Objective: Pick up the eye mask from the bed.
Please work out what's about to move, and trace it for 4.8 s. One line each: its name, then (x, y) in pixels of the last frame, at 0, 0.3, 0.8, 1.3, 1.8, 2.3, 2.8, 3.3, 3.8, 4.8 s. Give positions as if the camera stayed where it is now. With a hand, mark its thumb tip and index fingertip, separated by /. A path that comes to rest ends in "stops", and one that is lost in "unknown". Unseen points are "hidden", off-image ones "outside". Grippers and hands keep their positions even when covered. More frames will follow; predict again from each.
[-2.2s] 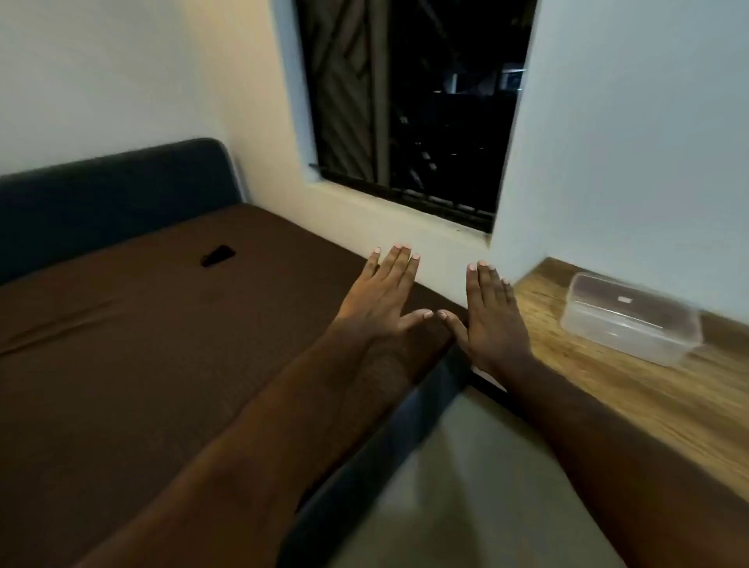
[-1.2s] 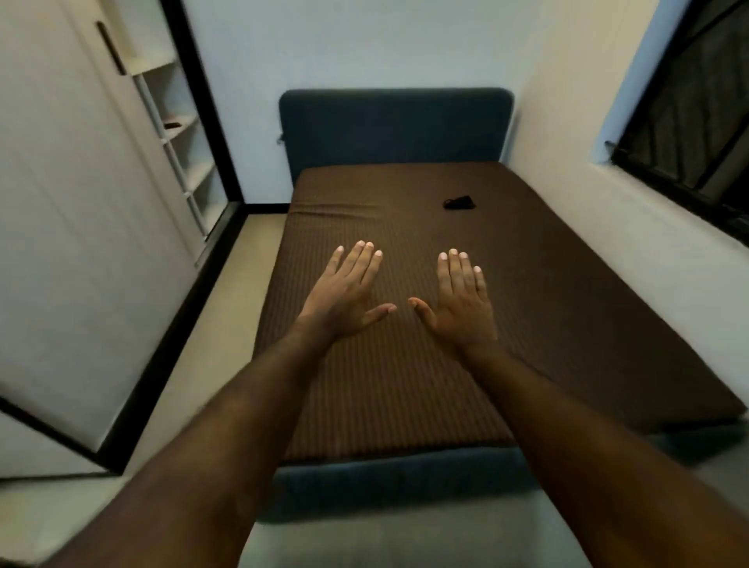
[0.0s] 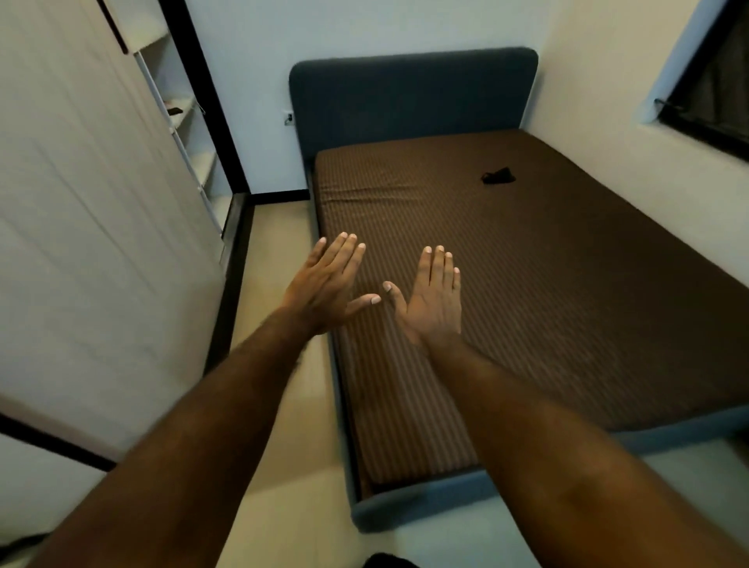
left hand: (377, 294)/(355, 246) (328, 279)/(317, 238) (302, 214)/(303, 186) (290, 174)/(297, 154) (325, 149)/(336, 135) (364, 126)/(376, 114) (369, 109)/(384, 99) (381, 105)/(395, 96) (385, 97)/(401, 92) (430, 103)/(440, 98)
right hand: (390, 283)/(431, 250) (348, 273)/(387, 248) (329, 223)/(361, 209) (321, 180)/(347, 170) (342, 155)/(367, 151) (374, 130)/(396, 127) (375, 113)/(394, 113) (386, 109)/(405, 110) (387, 102)/(403, 104) (448, 116)/(464, 119)

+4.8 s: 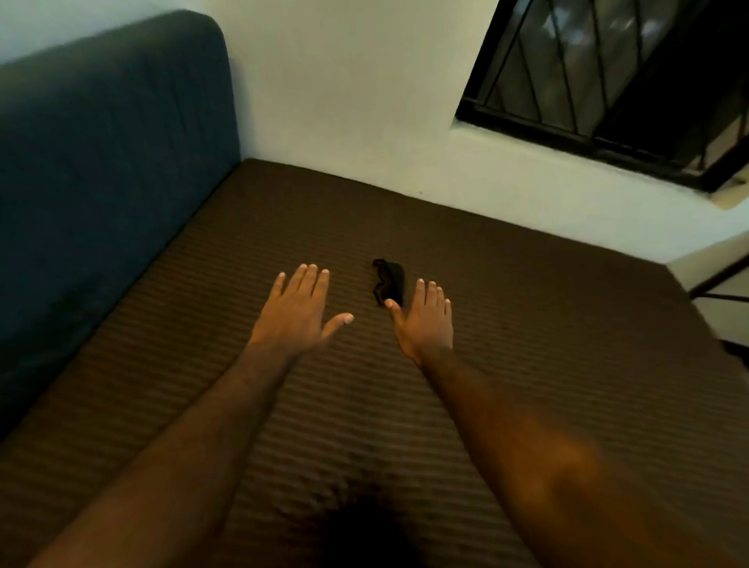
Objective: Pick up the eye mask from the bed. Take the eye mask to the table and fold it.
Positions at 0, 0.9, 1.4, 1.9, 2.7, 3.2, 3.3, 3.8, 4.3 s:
black eye mask: (390, 282) (390, 282) (390, 282) (407, 298) (399, 301) (367, 316) (350, 320) (231, 424) outside
left hand: (351, 313)/(324, 269) (377, 331)/(371, 306) (376, 335)/(369, 306) (379, 316)/(366, 310) (400, 287)/(395, 283) (356, 294)/(345, 295) (334, 299)/(325, 302) (129, 461)/(145, 432) outside
right hand: (391, 300)/(424, 281) (379, 326)/(399, 298) (375, 317)/(392, 297) (412, 314)/(414, 314) (410, 318)/(414, 314) (396, 321)/(396, 312) (382, 324)/(385, 315) (287, 440)/(273, 423) outside

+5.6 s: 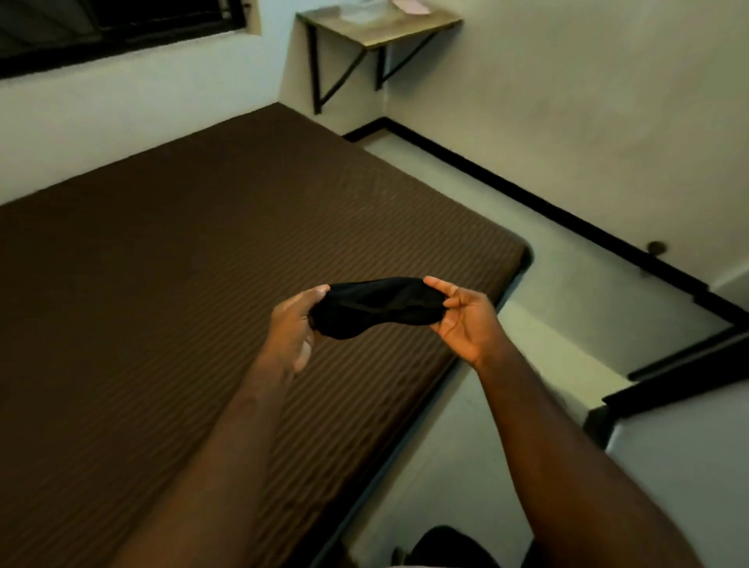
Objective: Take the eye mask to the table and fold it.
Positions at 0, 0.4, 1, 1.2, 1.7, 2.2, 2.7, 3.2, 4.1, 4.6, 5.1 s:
black eye mask: (378, 305) (459, 294) (572, 251) (576, 234) (613, 180) (663, 157) (651, 140) (615, 103) (522, 58) (461, 26) (423, 17)
left hand: (326, 292)/(331, 291) (418, 266)/(419, 272) (540, 231)/(540, 231) (540, 219)/(544, 216) (583, 165)/(585, 163) (633, 145)/(637, 143) (628, 127)/(624, 130) (597, 92)/(593, 95) (507, 55)/(504, 55) (447, 26)/(445, 22) (409, 17)/(408, 14)
right hand: (444, 304)/(426, 284) (507, 301)/(503, 286) (610, 259)/(615, 246) (615, 242)/(618, 235) (650, 185)/(653, 186) (705, 151)/(695, 153) (686, 144)/(678, 137) (639, 105)/(634, 101) (535, 54)/(529, 50) (474, 22)/(469, 17) (435, 14)/(430, 10)

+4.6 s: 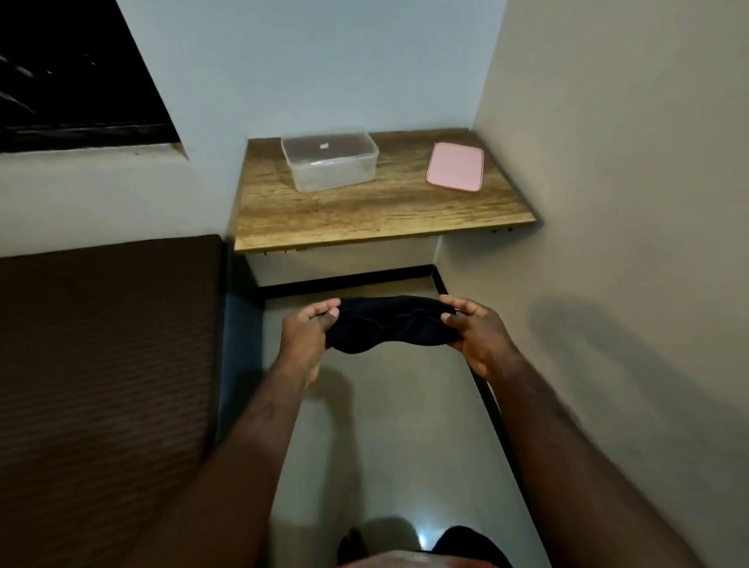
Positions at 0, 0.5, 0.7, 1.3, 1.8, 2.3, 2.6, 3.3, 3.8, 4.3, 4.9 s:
black eye mask: (391, 321) (370, 239) (373, 217) (363, 206) (361, 208) (358, 210) (351, 211) (361, 206) (361, 207) (361, 209) (364, 204)
left hand: (337, 315)/(340, 303) (323, 237)/(326, 229) (329, 217)/(332, 210) (334, 200)/(330, 194) (357, 223)/(347, 211) (355, 224)/(346, 213) (331, 220)/(329, 206) (331, 202)/(327, 196) (336, 207)/(334, 199) (329, 218)/(333, 207) (346, 221)/(347, 218)
right hand: (443, 318)/(438, 299) (411, 236)/(406, 223) (412, 216)/(407, 203) (397, 190)/(395, 187) (358, 210)/(370, 203) (355, 208)/(366, 200) (360, 209)/(371, 199) (361, 221)/(356, 220) (361, 221)/(357, 218) (363, 227)/(358, 220) (355, 237)/(357, 216)

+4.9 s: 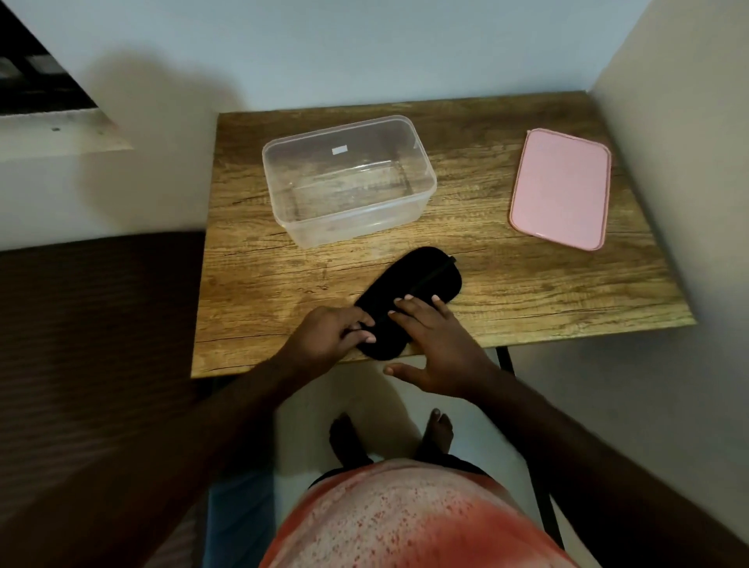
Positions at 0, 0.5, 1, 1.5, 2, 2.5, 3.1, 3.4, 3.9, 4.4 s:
black eye mask: (404, 294) (399, 296) (402, 295) (411, 288) (429, 280) (433, 278) (443, 280) (443, 278) (447, 279) (441, 278)
left hand: (373, 333)/(374, 321) (341, 307)/(374, 299) (347, 315)/(374, 299) (371, 303)/(378, 293) (419, 286)/(428, 268) (443, 253)/(431, 262) (447, 247)/(439, 260) (451, 244)/(440, 259) (451, 240)/(433, 242) (436, 242)/(416, 243)
right hand: (387, 365)/(391, 308) (380, 360)/(395, 308) (377, 355)/(395, 309) (395, 323)/(395, 308) (417, 296)/(410, 314) (446, 282)/(443, 271) (471, 272)/(462, 276) (464, 271)/(462, 272) (471, 269)/(473, 269) (460, 269)/(468, 263)

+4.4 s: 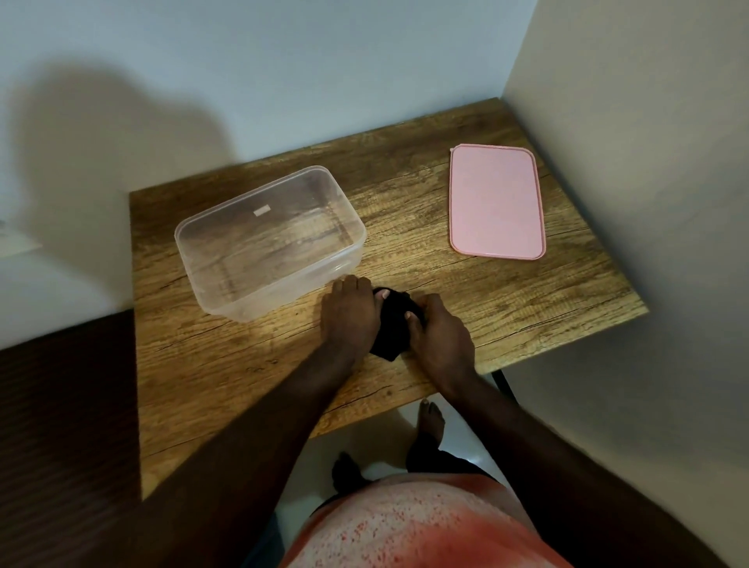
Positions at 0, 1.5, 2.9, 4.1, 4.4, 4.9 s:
black eye mask: (394, 322) (318, 346) (313, 348) (326, 355) (325, 357) (308, 360)
left hand: (381, 286)/(363, 289) (294, 365)/(295, 360) (292, 354)/(282, 347) (312, 332)/(312, 330) (301, 329)/(306, 337) (298, 342)/(302, 342)
right hand: (411, 310)/(418, 301) (310, 371)/(318, 368) (293, 391)/(299, 365) (343, 345)/(341, 321) (351, 348)/(341, 323) (285, 362)/(302, 322)

